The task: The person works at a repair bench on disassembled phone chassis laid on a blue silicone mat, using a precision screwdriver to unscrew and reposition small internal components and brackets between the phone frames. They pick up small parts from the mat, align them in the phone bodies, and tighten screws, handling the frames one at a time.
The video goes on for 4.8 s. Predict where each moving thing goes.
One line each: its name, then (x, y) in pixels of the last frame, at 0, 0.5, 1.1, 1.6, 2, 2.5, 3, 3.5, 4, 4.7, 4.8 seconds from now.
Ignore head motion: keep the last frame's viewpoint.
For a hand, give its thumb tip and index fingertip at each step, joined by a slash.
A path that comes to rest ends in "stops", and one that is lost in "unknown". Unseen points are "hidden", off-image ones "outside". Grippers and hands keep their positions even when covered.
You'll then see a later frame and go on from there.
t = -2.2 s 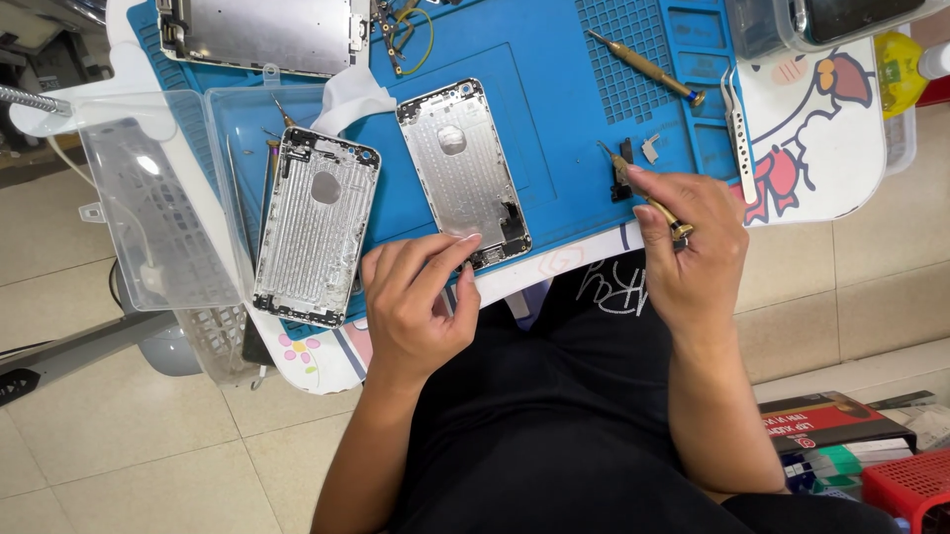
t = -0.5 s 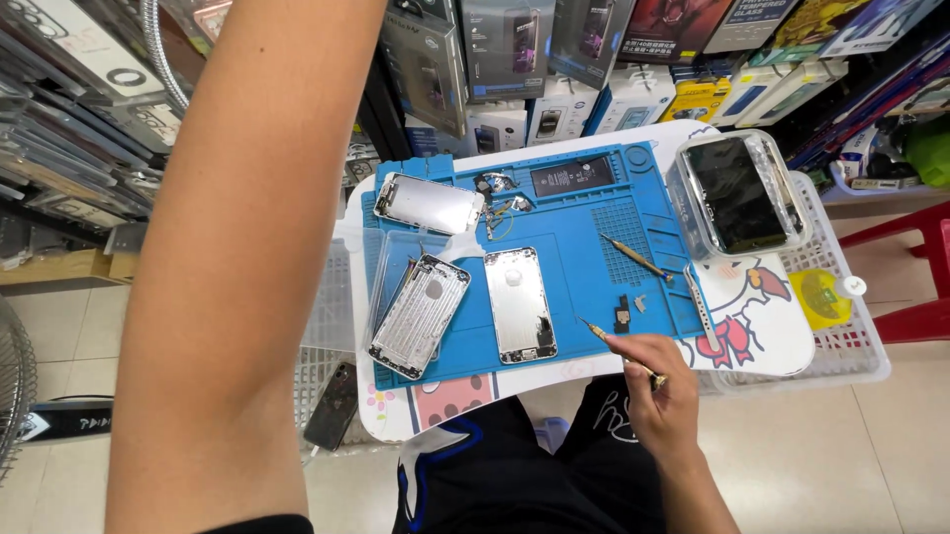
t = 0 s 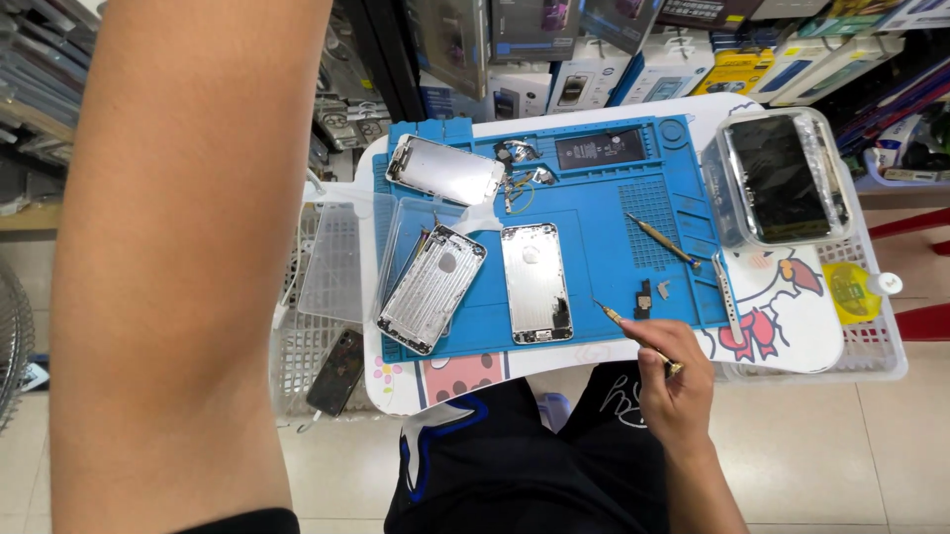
gold precision screwdriver: (635, 335) (601, 370) (564, 393) (622, 368) (619, 360) (617, 365) (609, 363) (612, 361) stops
white lamp cord with inline switch: hidden (242, 366) (285, 348) (281, 336) stops
right hand: (639, 340)/(629, 321) (613, 384)/(599, 362) (566, 406)/(560, 385) (642, 383)/(622, 363) (633, 360)/(619, 357) (628, 366)/(616, 361) (613, 365)/(607, 360) (622, 363)/(612, 358) (618, 360)/(606, 358) stops

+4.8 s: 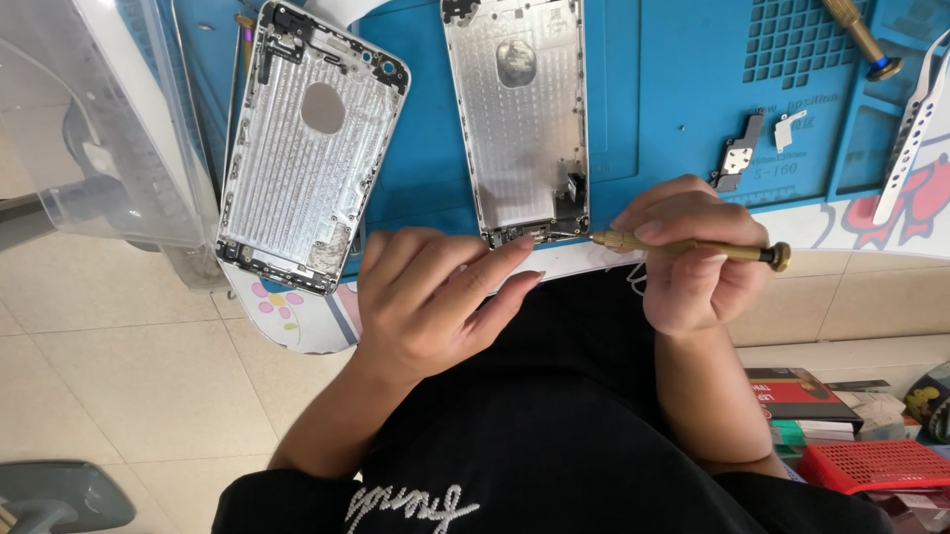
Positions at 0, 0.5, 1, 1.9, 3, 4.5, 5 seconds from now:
gold precision screwdriver: (680, 248) (665, 256) (648, 260) (611, 274) (579, 271) (555, 286) (811, 258)
left hand: (538, 275)/(524, 240) (540, 273)/(535, 234) (537, 265)/(534, 229) (534, 271)/(527, 235) (521, 276)/(518, 238) (517, 275)/(517, 243) (517, 268)/(500, 222)
right hand: (708, 261)/(665, 230) (657, 280)/(648, 231) (624, 277)/(624, 230) (559, 287)/(586, 245) (538, 282)/(610, 263) (564, 309)/(566, 281) (784, 238)/(821, 237)

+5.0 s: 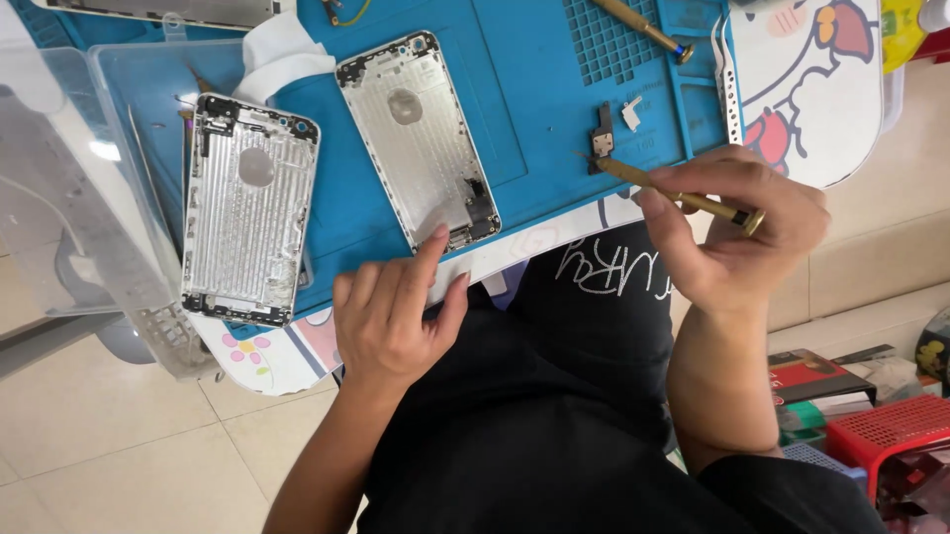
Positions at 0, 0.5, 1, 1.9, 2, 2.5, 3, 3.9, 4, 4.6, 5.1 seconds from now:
gold precision screwdriver: (675, 193) (635, 168) (621, 160) (547, 246) (538, 241) (540, 232) (538, 233) (556, 212) (550, 216) (526, 223) (492, 231)
left hand: (463, 268)/(435, 228) (464, 266)/(437, 229) (465, 265)/(440, 228) (483, 279)/(453, 254) (483, 282)/(455, 257) (478, 276)/(457, 267) (480, 275)/(459, 269) (465, 259)/(436, 234) (466, 256)/(436, 227) stops
right hand: (652, 183)/(676, 175) (635, 170)/(632, 158) (621, 155)/(618, 146) (565, 242)/(545, 239) (551, 237)/(533, 235) (558, 223)/(538, 225) (554, 223)/(537, 223) (571, 218)/(555, 201) (559, 232)/(549, 202) (528, 240)/(524, 211) (467, 231)/(484, 219)

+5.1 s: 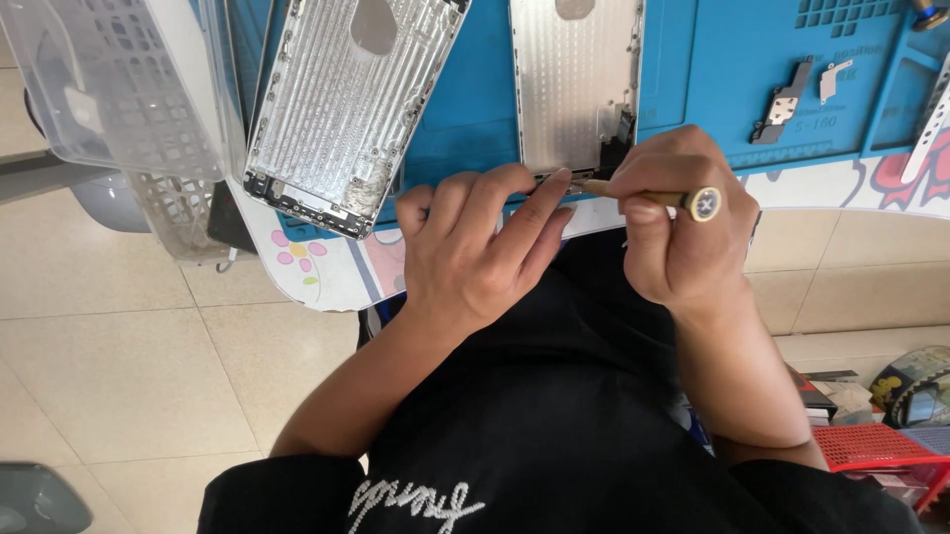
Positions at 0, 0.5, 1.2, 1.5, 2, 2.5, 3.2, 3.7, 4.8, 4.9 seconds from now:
gold precision screwdriver: (650, 194) (637, 217) (617, 253) (612, 225) (600, 229) (598, 240) (472, 317) (470, 329) (661, 365) (695, 363)
white lamp cord with inline switch: (83, 108) (83, 108) (83, 108) (83, 108) (83, 108) (83, 108) (91, 127) (113, 135) (35, 76) (35, 76)
left hand: (570, 207)/(562, 168) (567, 212)/(557, 154) (571, 221)/(555, 152) (575, 224)/(561, 155) (573, 240)/(564, 162) (574, 257)/(568, 180) (107, 138)/(12, 92) (136, 134)/(105, 125) (484, 275)/(485, 314) (543, 268)/(552, 292)
right hand: (626, 186)/(634, 177) (589, 221)/(604, 193) (582, 250)/(603, 204) (598, 245)/(619, 201) (604, 254)/(629, 236) (597, 249)/(610, 226) (486, 329)/(472, 321) (472, 340)/(460, 333) (635, 403)/(633, 352) (689, 398)/(672, 349)

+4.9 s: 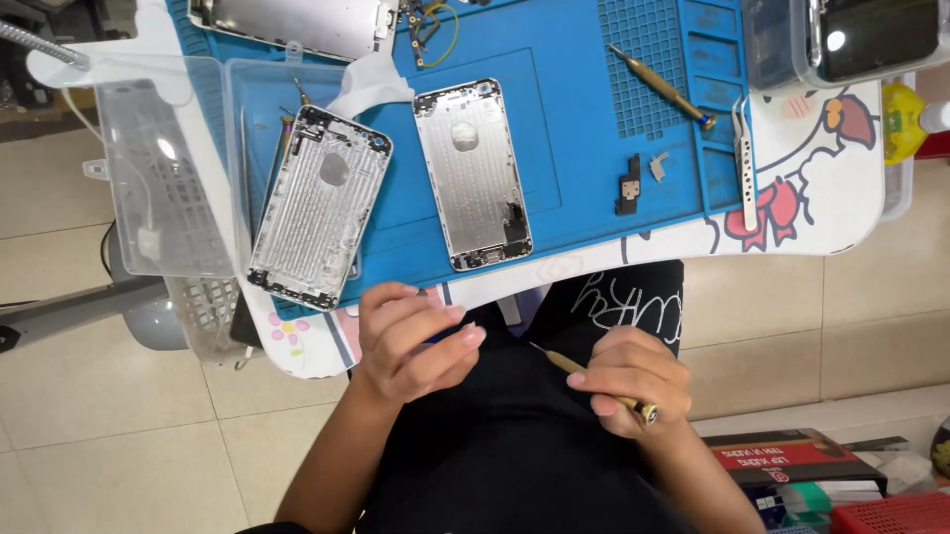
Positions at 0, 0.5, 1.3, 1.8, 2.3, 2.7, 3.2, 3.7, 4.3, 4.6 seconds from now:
gold precision screwdriver: (594, 381) (654, 342) (682, 219) (658, 178) (643, 167) (633, 160) (592, 147) (676, 155) (639, 165) (636, 161)
left hand: (476, 324)/(472, 337) (483, 295)/(488, 294) (473, 294)/(474, 291) (471, 291)/(473, 287) (472, 297)/(474, 288) (471, 299)/(472, 290) (466, 300)/(470, 291) (465, 297)/(468, 290) stops
right hand: (589, 408)/(580, 374) (663, 366)/(640, 337) (637, 220)/(659, 218) (616, 191)/(631, 190) (611, 186)/(622, 184) (605, 185)/(616, 159) (593, 167)/(576, 143) (647, 171)/(663, 159) (611, 192)/(620, 185) (605, 182)/(620, 175)

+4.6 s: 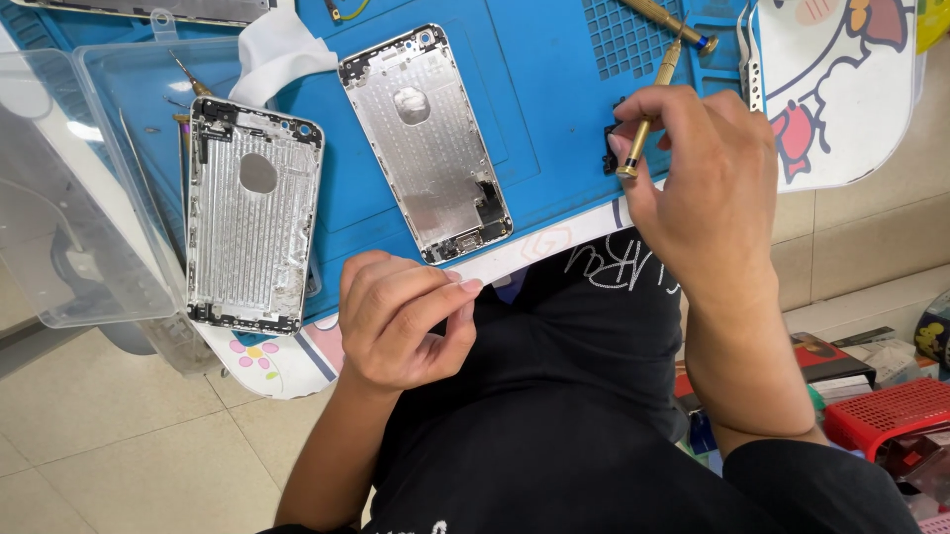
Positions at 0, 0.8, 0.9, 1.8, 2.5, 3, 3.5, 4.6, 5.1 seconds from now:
gold precision screwdriver: (650, 107) (674, 103) (660, 109) (611, 88) (687, 153) (679, 128) (683, 151) (543, 187) (572, 195)
black phone speaker module: (612, 144) (612, 144) (612, 144) (612, 144) (612, 144) (621, 152) (598, 191) (498, 217) (499, 215)
left hand: (466, 289)/(468, 286) (467, 290)/(469, 287) (467, 291)/(469, 288) (465, 295)/(467, 292) (465, 296)/(473, 296) (461, 296)/(465, 296) (480, 282)/(489, 259) (489, 280)/(490, 237) (492, 278)/(489, 236)
right hand: (613, 136)/(631, 127) (630, 142)/(648, 129) (616, 142)/(636, 136) (608, 132)/(592, 108) (629, 174)/(657, 171) (601, 193)/(662, 158) (581, 234)/(651, 195) (493, 264)/(528, 217) (506, 249)/(549, 222)

